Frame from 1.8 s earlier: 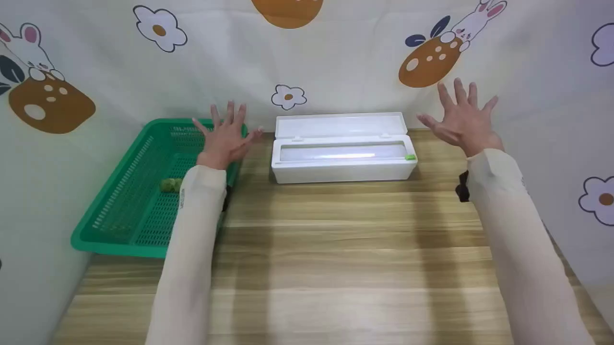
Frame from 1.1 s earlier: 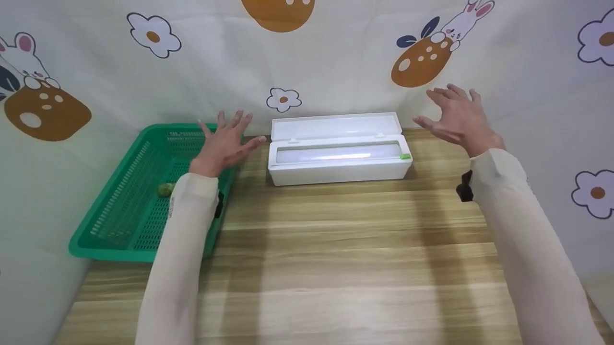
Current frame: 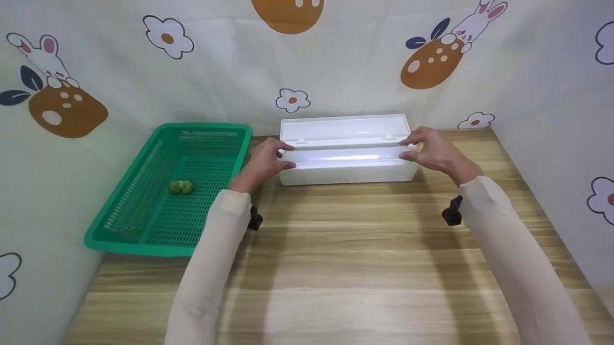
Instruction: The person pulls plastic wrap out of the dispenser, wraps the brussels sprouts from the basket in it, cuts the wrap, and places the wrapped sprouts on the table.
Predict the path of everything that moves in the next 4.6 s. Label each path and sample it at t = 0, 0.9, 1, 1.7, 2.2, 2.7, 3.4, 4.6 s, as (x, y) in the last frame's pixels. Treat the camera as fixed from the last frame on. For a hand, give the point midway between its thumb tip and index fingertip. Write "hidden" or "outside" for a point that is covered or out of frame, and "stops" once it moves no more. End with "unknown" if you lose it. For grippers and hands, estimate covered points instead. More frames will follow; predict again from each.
clear plastic wrap sheet: hidden (345, 157) (345, 156) (345, 149) (344, 147) (346, 146) (346, 143) (345, 131)
left hand: (291, 160) (287, 158) (286, 156) (286, 147) (286, 141) (290, 143) (287, 137) (281, 111)
right hand: (398, 154) (398, 160) (399, 158) (400, 143) (394, 144) (395, 140) (399, 132) (408, 107)

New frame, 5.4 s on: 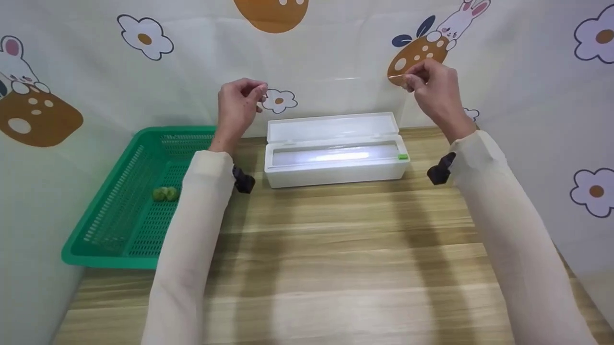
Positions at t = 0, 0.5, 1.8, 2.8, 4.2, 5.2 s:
clear plastic wrap sheet: (335, 118) (334, 111) (337, 123) (337, 178) (341, 207) (341, 213)
left hand: (263, 88) (259, 74) (252, 96) (258, 196) (282, 254) (253, 219)
right hand: (401, 78) (406, 62) (424, 88) (409, 185) (403, 245) (401, 236)

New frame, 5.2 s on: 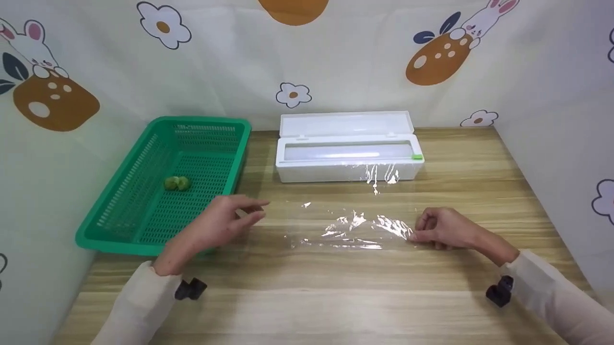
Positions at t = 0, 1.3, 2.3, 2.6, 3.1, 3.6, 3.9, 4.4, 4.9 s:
green brussels sprout: (182, 183) (182, 183) (184, 184) (183, 183) (184, 184) (192, 173) (194, 164) (198, 150) (221, 139)
left hand: (264, 213) (181, 156) (182, 182) (180, 183) (181, 184) (187, 172) (187, 163) (191, 149) (214, 137)

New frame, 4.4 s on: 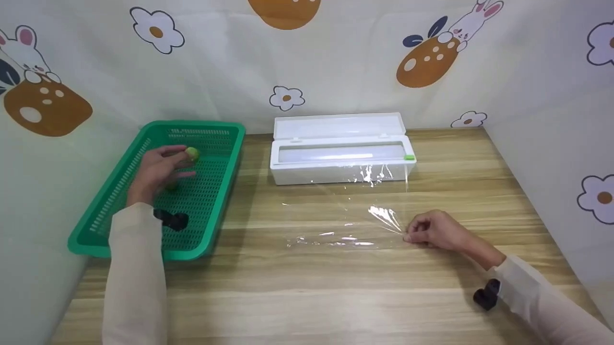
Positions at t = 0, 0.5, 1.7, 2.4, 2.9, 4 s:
green brussels sprout: (192, 153) (215, 142) (310, 173) (337, 195) (347, 213) (351, 226)
left hand: (185, 153) (208, 141) (305, 175) (333, 198) (343, 216) (329, 228)

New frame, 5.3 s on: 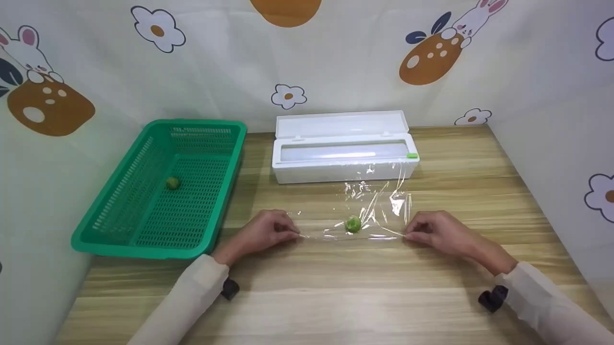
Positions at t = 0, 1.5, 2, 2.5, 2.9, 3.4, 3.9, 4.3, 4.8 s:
green brussels sprout: (353, 224) (353, 224) (353, 224) (353, 225) (352, 223) (352, 221) (353, 217) (352, 212) (351, 207)
left hand: (295, 239) (294, 216) (319, 219) (342, 233) (343, 229) (346, 227) (344, 220) (346, 216) (347, 211)
right hand: (402, 241) (399, 220) (382, 220) (359, 232) (356, 230) (353, 225) (351, 222) (351, 217) (352, 212)

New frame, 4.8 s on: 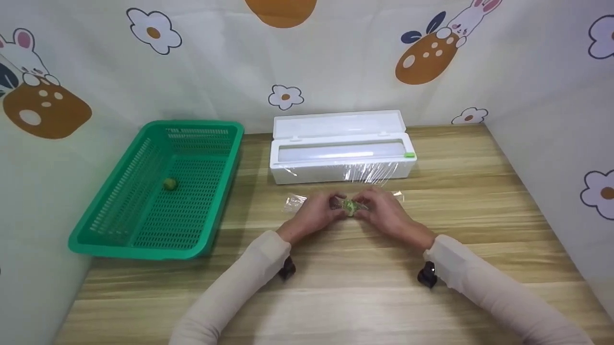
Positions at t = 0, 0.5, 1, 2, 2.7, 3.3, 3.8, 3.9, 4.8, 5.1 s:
clear plastic wrap sheet: (347, 192) (347, 192) (347, 191) (347, 183) (346, 181) (346, 182) (354, 184) (359, 187) stops
green brussels sprout: (349, 206) (349, 204) (349, 201) (347, 187) (345, 182) (346, 182) (346, 184) (346, 184) (346, 184) hidden
left hand: (344, 210) (342, 205) (341, 202) (342, 192) (341, 186) (340, 188) (334, 179) (334, 175) (380, 152) (398, 149)
right hand: (350, 212) (349, 208) (347, 206) (346, 193) (343, 188) (345, 187) (370, 171) (380, 164) (398, 153) (398, 155)

